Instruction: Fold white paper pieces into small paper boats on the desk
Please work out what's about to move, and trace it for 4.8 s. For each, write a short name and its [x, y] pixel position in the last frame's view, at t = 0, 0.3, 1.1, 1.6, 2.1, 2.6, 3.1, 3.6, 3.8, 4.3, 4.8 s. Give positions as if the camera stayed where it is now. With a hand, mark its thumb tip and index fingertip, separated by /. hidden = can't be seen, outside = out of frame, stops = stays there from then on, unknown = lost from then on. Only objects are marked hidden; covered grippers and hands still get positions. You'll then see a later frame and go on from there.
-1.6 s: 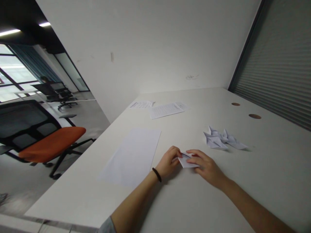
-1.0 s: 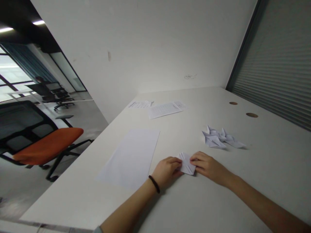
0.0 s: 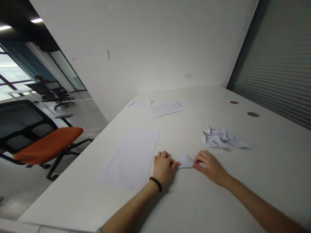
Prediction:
white folded paper boat: [185, 162] [185, 162] [186, 164] [186, 164] [185, 164] [187, 161] [184, 161] [180, 157] [180, 156] [181, 158] [184, 159]
left hand: [179, 163]/[175, 166] [179, 161]/[174, 165] [184, 171]/[177, 168] [179, 165]/[176, 167] [179, 167]/[175, 169] [182, 167]/[188, 170] [184, 173]/[186, 172] [181, 161]/[179, 152] [182, 157]/[179, 152] [185, 158]/[181, 152] [181, 159]/[184, 154]
right hand: [192, 165]/[196, 166] [192, 163]/[197, 167] [193, 167]/[197, 169] [193, 166]/[197, 169] [193, 164]/[198, 167] [193, 165]/[199, 166] [189, 169]/[184, 167] [185, 161]/[183, 160] [184, 160]/[181, 157] [183, 161]/[179, 154] [185, 160]/[180, 154]

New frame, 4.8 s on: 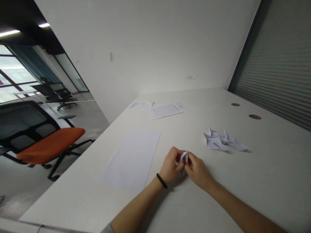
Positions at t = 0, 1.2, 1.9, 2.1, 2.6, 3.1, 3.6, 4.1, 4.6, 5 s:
white folded paper boat: [184, 161] [187, 167] [185, 166] [185, 168] [185, 167] [186, 167] [186, 165] [186, 163] [187, 161] [186, 153]
left hand: [181, 161]/[184, 156] [184, 170]/[188, 170] [184, 169]/[183, 170] [181, 164]/[180, 166] [180, 162]/[177, 164] [180, 164]/[175, 160] [181, 167]/[178, 159] [187, 163]/[182, 157] [188, 157]/[184, 154] [184, 150]/[183, 146]
right hand: [186, 162]/[180, 155] [188, 172]/[186, 168] [188, 169]/[186, 171] [187, 163]/[187, 167] [186, 161]/[186, 162] [187, 161]/[188, 162] [186, 163]/[186, 159] [187, 159]/[185, 154] [187, 155]/[186, 155] [186, 155]/[187, 151]

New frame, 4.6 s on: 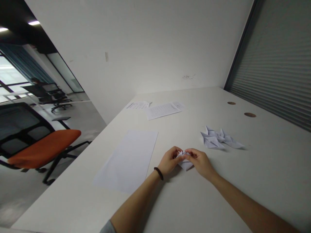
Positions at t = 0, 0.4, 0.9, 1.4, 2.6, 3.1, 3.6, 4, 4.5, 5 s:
white folded paper boat: [185, 161] [183, 153] [182, 154] [185, 164] [183, 162] [183, 163] [183, 161] [183, 161] [181, 155] [181, 153]
left hand: [186, 157]/[182, 154] [181, 150]/[180, 145] [180, 156]/[182, 147] [183, 180]/[184, 168] [179, 160]/[177, 163] [180, 163]/[181, 158] [182, 163]/[182, 159] [179, 159]/[180, 158] [170, 150]/[171, 150] [165, 149]/[166, 149]
right hand: [184, 154]/[183, 154] [184, 155]/[185, 150] [187, 158]/[183, 158] [189, 167]/[183, 168] [184, 159]/[189, 164] [184, 162]/[186, 159] [183, 163]/[184, 165] [184, 164]/[184, 163] [192, 152]/[193, 154] [195, 151]/[194, 155]

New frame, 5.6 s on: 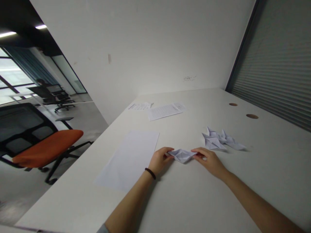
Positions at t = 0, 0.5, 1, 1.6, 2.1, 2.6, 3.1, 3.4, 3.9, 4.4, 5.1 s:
white folded paper boat: [182, 156] [186, 153] [210, 150] [215, 147] stops
blank white paper sheet: [131, 159] [131, 159] [131, 159] [131, 159] [131, 159] [138, 164] [140, 162] [174, 163] [184, 159] [184, 157] [181, 158]
left hand: [173, 157]/[174, 151] [170, 155]/[172, 148] [170, 155]/[173, 150] [171, 156]/[175, 153] [155, 170]/[154, 156] [139, 191]/[140, 176] [129, 181]/[139, 174] [186, 186]/[193, 187] [161, 178]/[165, 171] [162, 163]/[159, 151] [160, 164]/[163, 160]
right hand: [193, 156]/[190, 152] [197, 154]/[196, 155] [220, 154]/[219, 156] [221, 152]/[221, 148] [223, 153]/[221, 150] [223, 152]/[219, 151] [213, 158]/[207, 152] [196, 176]/[187, 169] [207, 168]/[207, 174] [203, 156]/[202, 147] [200, 160]/[198, 154]

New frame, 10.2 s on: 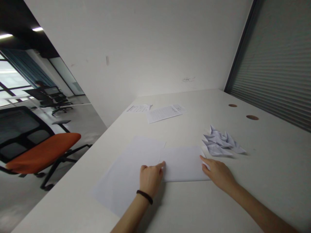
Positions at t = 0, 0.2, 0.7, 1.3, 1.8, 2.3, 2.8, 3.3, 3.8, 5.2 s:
blank white paper sheet: [184, 164] [184, 165] [184, 165] [186, 166] [186, 167] [188, 170] [187, 172] [187, 168] [193, 168] [188, 167]
left hand: [160, 168]/[164, 164] [161, 169]/[164, 164] [174, 179]/[182, 169] [188, 207]/[185, 174] [173, 208]/[166, 180] [192, 207]/[183, 175] [184, 211]/[183, 177] [178, 185]/[179, 184] [172, 174]/[171, 182] [172, 171]/[170, 176]
right hand: [204, 164]/[200, 157] [204, 164]/[200, 157] [207, 166]/[201, 158] [195, 202]/[188, 176] [212, 199]/[205, 177] [199, 213]/[186, 187] [204, 193]/[198, 183] [209, 201]/[198, 185] [207, 178]/[201, 156] [203, 167]/[198, 161]

